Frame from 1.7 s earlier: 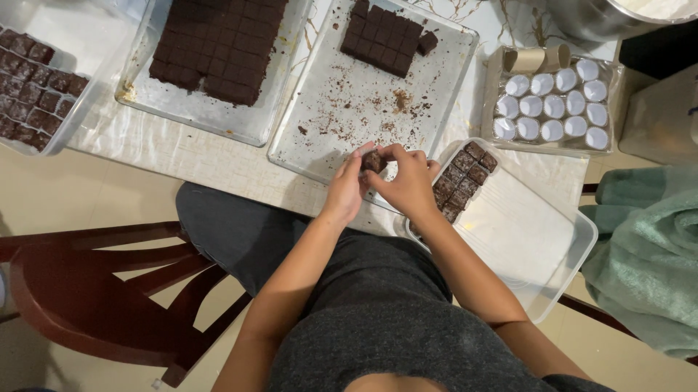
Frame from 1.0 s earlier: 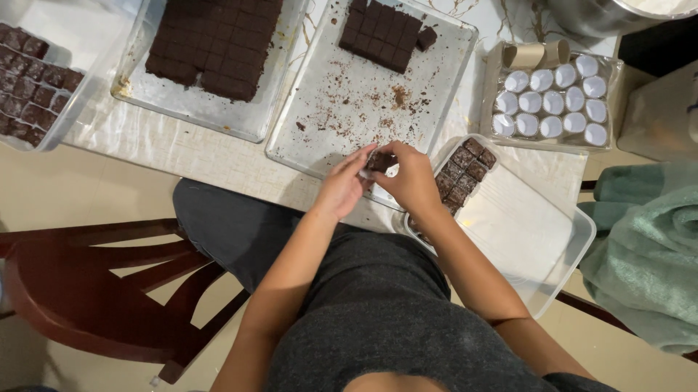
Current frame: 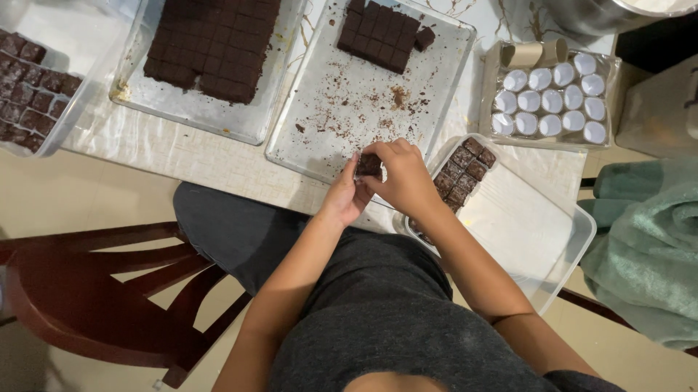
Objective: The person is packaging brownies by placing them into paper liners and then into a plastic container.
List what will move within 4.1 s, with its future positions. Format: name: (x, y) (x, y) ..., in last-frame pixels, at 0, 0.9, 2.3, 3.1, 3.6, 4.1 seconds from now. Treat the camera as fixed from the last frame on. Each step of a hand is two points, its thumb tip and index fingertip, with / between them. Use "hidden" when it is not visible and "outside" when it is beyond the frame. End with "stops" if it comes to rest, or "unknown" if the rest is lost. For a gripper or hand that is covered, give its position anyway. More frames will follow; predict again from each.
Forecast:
brownie square: (369, 166) (512, 171) (504, 169) stops
brownie square: (424, 38) (424, 38) (424, 38) (426, 53) (408, 97) (414, 98)
white paper liner: (358, 176) (523, 174) hidden hidden hidden hidden
left hand: (353, 155)/(372, 156) (342, 160)/(350, 151) (357, 174)/(352, 158) (365, 166)/(361, 166) (358, 171)/(362, 168) (367, 173)/(362, 172)
right hand: (364, 182)/(365, 154) (505, 179)/(519, 164) (449, 73)/(459, 53) (420, 64)/(440, 49) (423, 111)/(412, 92) (407, 111)/(426, 83)

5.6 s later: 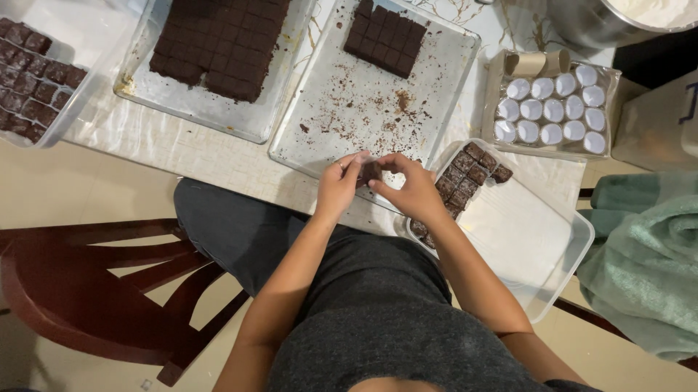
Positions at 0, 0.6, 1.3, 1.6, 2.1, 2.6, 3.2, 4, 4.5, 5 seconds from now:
brownie square: (370, 171) (377, 162) (378, 170) (400, 166) (492, 186) (490, 174) (490, 182) stops
white paper liner: (362, 161) (364, 169) (366, 177) (388, 168) (484, 188) hidden hidden hidden hidden hidden
white paper liner: hidden hidden hidden hidden hidden hidden hidden (372, 172) (372, 169) (347, 163)
left hand: (359, 160)/(369, 154) (362, 162)/(370, 150) (358, 164)/(371, 158) (356, 163)/(370, 158) (348, 159)/(360, 154) (349, 162)/(359, 157) (359, 171)/(356, 158) (369, 167)/(362, 165) (368, 160)/(369, 154) (339, 159)/(340, 148)
right hand: (371, 186)/(380, 164) (369, 173)/(388, 158) (381, 190)/(378, 158) (404, 180)/(405, 155) (487, 194)/(506, 187) (485, 180)/(508, 172) (518, 175)/(554, 158) (379, 186)/(393, 157) (377, 175)/(399, 142) (386, 96)/(402, 63)

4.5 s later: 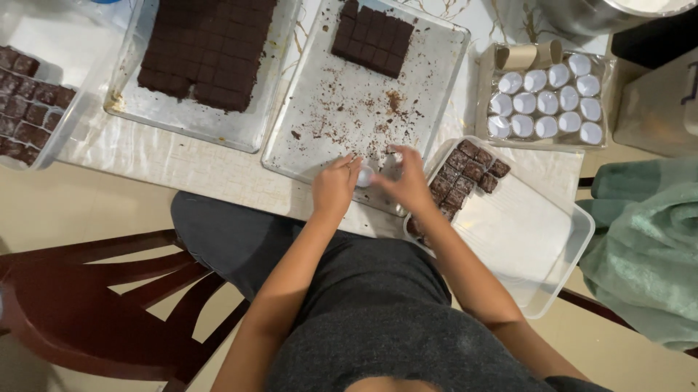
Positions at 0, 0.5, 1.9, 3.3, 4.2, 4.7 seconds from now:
brownie square: (393, 68) (393, 68) (408, 56) (334, 148) (342, 170) (351, 164)
white paper liner: (363, 175) (337, 171) (337, 170) hidden (341, 177) (350, 179)
left hand: (359, 166)/(360, 159) (329, 166)/(330, 156) (329, 168)/(329, 160) (333, 155)/(339, 152) (333, 157)/(346, 157) (341, 162)/(348, 160)
right hand: (369, 181)/(390, 146) (376, 98)/(390, 63) (398, 63)/(412, 57) (343, 163)/(341, 141) (347, 183)/(357, 157) (355, 171)/(360, 147)

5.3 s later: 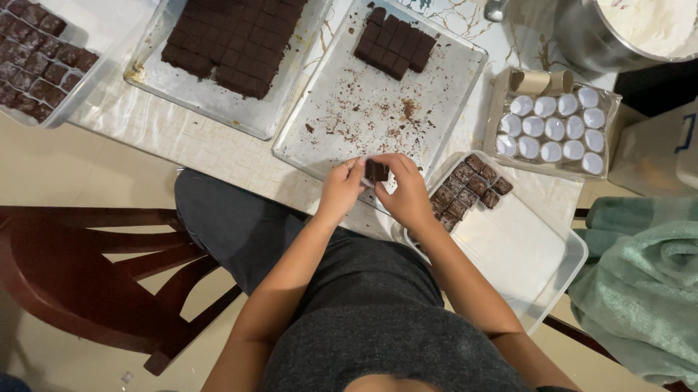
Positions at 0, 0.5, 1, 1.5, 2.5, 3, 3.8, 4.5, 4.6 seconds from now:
brownie square: (376, 170) (375, 166) (371, 170) (372, 176) (480, 222) (481, 206) hidden hidden hidden
white paper liner: (365, 176) (364, 168) (360, 169) (364, 177) (476, 217) (496, 209) hidden hidden hidden
left hand: (361, 160)/(373, 164) (367, 187)/(371, 152) (373, 183)/(372, 158) (373, 189)/(373, 164) (376, 193)/(376, 167) (372, 194)/(372, 168) (363, 185)/(357, 160) (366, 166)/(359, 167) (366, 166)/(360, 167)
right hand: (376, 183)/(377, 158) (374, 185)/(376, 156) (377, 191)/(373, 165) (384, 192)/(376, 172) (488, 233)/(497, 215) (477, 210)/(502, 194) (473, 168)/(496, 144) (398, 95)/(406, 60) (396, 91)/(408, 59)

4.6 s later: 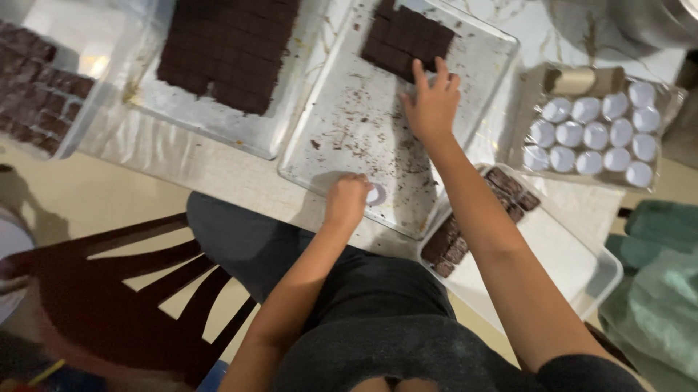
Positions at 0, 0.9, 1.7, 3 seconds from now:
brownie square: (432, 62) (414, 116) (412, 156) (373, 209)
white paper liner: (374, 195) (370, 191) (370, 202) (367, 216)
right hand: (405, 97)/(417, 61) (405, 122)/(418, 99) (407, 166)/(419, 143) (378, 215)/(383, 196)

